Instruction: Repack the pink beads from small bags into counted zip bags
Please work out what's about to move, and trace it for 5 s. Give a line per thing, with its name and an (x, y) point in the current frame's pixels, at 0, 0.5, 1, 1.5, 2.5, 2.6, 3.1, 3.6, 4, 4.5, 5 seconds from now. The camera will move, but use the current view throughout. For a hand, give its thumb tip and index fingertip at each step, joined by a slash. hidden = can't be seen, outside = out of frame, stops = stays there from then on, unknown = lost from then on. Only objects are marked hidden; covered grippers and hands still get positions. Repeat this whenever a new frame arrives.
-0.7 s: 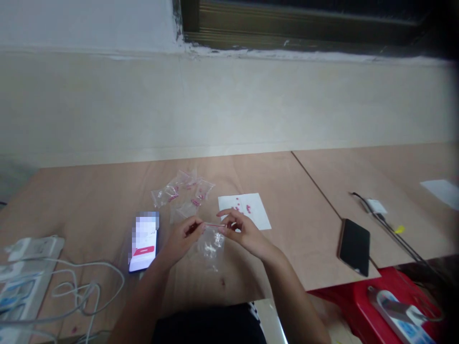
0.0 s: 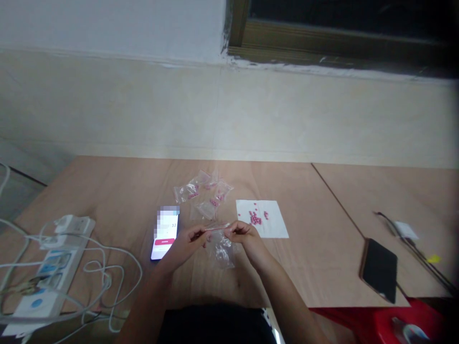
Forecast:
clear zip bag: (222, 247) (216, 239) (210, 231) (212, 210) stops
clear zip bag for pink beads: (214, 201) (214, 201) (210, 200) (212, 214) (225, 232) (225, 233) (227, 230) (236, 228) (233, 223) (237, 221) (244, 217)
left hand: (210, 234)/(210, 241) (205, 217)/(212, 209) (204, 208)/(206, 212) (211, 215)/(207, 221) (218, 235)/(216, 236) (216, 232)/(215, 234) (222, 232)/(234, 222) (240, 242)/(240, 220) (232, 229)/(234, 213) (237, 224)/(237, 210) (239, 210)/(242, 203)
right hand: (226, 234)/(229, 235) (227, 224)/(228, 229) (225, 217)/(224, 220) (217, 211)/(215, 218) (237, 235)/(238, 245) (235, 233)/(239, 243) (239, 237)/(242, 245) (251, 221)/(259, 233) (251, 225)/(248, 226) (256, 220)/(255, 224) (257, 219)/(256, 224)

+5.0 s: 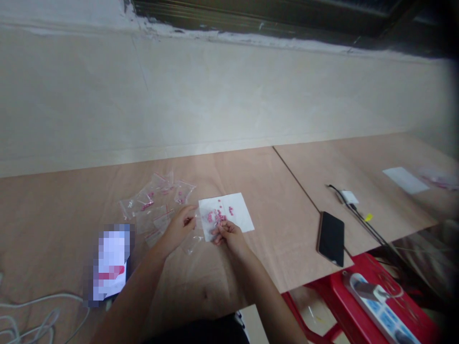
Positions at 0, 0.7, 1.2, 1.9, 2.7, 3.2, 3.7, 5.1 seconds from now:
clear zip bag for pink beads: (209, 221) (209, 219) (213, 218) (215, 216) (213, 217) (194, 261) (166, 278) (162, 292)
left hand: (196, 220)/(200, 210) (197, 216)/(201, 208) (204, 213)/(207, 206) (207, 211)/(210, 205) (204, 212)/(206, 204) (177, 240)/(181, 235) (159, 259)/(163, 262) (160, 267)/(160, 278)
right hand: (218, 225)/(220, 227) (217, 226)/(217, 228) (217, 224)/(218, 228) (220, 222)/(219, 226) (223, 221)/(219, 223) (208, 241)/(209, 225) (176, 253)/(178, 254) (170, 262)/(177, 263)

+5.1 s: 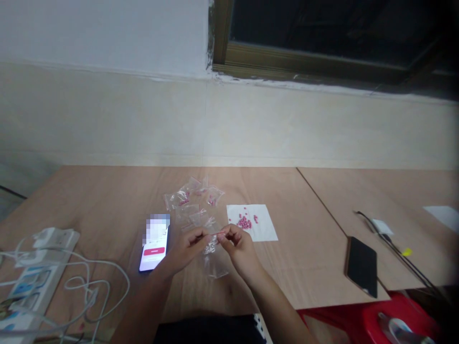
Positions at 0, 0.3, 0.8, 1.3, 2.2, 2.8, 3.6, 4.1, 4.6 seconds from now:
clear zip bag for pink beads: (214, 253) (213, 251) (214, 251) (215, 250) (213, 257) (195, 225) (207, 221) stops
clear zip bag for pink beads: (177, 200) (177, 200) (177, 200) (177, 200) (177, 200) (178, 202) (199, 234) (212, 258) (214, 254)
left hand: (210, 237)/(207, 248) (206, 235)/(203, 243) (214, 235)/(211, 244) (217, 234)/(216, 241) (210, 242)/(207, 253) (170, 201)/(166, 201) (206, 227)/(195, 235) (216, 248)/(208, 256) (221, 244)/(212, 253)
right hand: (218, 235)/(221, 239) (221, 232)/(223, 237) (219, 233)/(219, 236) (219, 231)/(219, 235) (209, 238)/(212, 245) (208, 211)/(209, 203) (198, 238)/(198, 242) (212, 251)/(212, 265) (213, 253)/(213, 259)

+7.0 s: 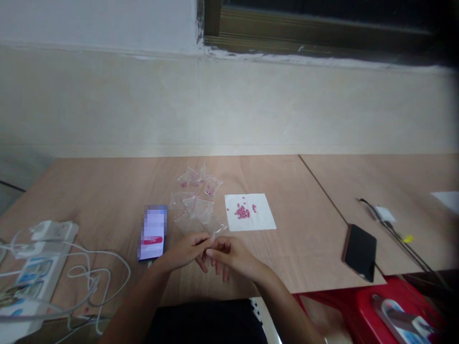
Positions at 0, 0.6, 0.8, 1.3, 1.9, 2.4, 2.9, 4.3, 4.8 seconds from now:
clear zip bag for pink beads: (211, 254) (216, 252) (216, 252) (219, 244) (220, 229) (226, 224) (228, 212) (242, 204) (226, 226)
left hand: (217, 240)/(213, 255) (221, 250)/(212, 255) (222, 247)/(215, 254) (216, 239)/(208, 246) (213, 229)/(221, 219) (228, 245)/(227, 212) (228, 220)/(230, 204) (235, 198)/(229, 205) (207, 221)/(210, 220)
right hand: (209, 252)/(208, 258) (216, 248)/(215, 258) (218, 245)/(216, 255) (218, 241)/(221, 251) (228, 232)/(231, 240) (236, 216)/(239, 227) (240, 214)/(240, 214) (253, 210)/(249, 212) (240, 212)/(239, 215)

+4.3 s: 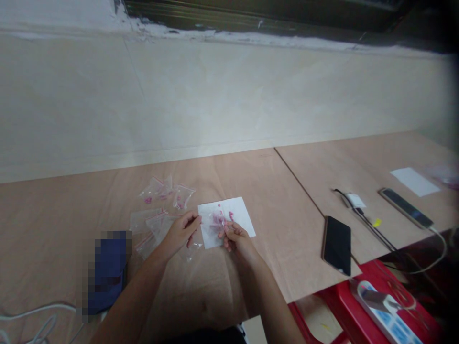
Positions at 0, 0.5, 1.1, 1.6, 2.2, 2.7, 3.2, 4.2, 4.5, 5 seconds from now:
clear zip bag for pink beads: (213, 223) (192, 260) (166, 284) (174, 287) (168, 297) (174, 288) (167, 277) (166, 242) (169, 231) (168, 221)
clear zip bag for pink beads: (182, 199) (182, 199) (182, 199) (182, 199) (182, 199) (182, 199) (182, 199) (186, 201) (187, 201) (194, 195)
left hand: (203, 219)/(198, 227) (166, 261)/(173, 254) (154, 283)/(157, 285) (157, 284)/(162, 284) (144, 298)/(146, 307) (157, 281)/(157, 291) (161, 276)/(159, 288) (151, 234)/(151, 228) (163, 255)/(171, 252) (159, 237)/(168, 228)
right hand: (226, 228)/(224, 228) (205, 242)/(206, 244) (167, 279)/(173, 277) (170, 275)/(171, 277) (169, 279)/(173, 281) (168, 270)/(177, 270) (165, 269)/(174, 271) (192, 194)/(192, 194) (190, 202)/(187, 200) (202, 195)/(202, 198)

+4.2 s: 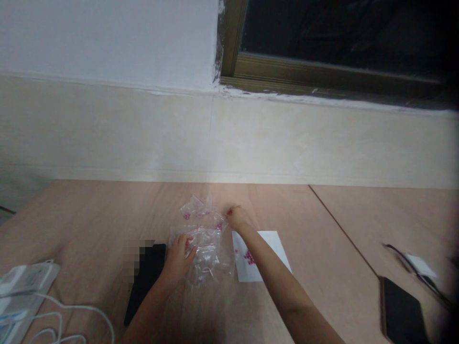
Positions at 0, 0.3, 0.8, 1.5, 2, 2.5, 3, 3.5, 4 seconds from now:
clear zip bag for pink beads: (204, 260) (207, 249) (208, 238) stops
clear zip bag for pink beads: (221, 222) (222, 221) (241, 217) (225, 315) (226, 304) (226, 300) (234, 290) (240, 265) (247, 254)
left hand: (194, 247)/(193, 242) (203, 272)/(210, 271) (201, 252)/(209, 245) (232, 322)/(224, 334) (228, 302)/(221, 314) (222, 306)/(215, 311) (236, 327)/(237, 271) (237, 275)/(239, 254) (240, 255)/(234, 249)
right hand: (229, 216)/(228, 215) (226, 223)/(223, 221) (250, 219)/(248, 222) (226, 310)/(231, 317) (226, 301)/(232, 303) (230, 305)/(236, 311) (245, 290)/(250, 297) (256, 280)/(256, 275) (260, 261)/(259, 266)

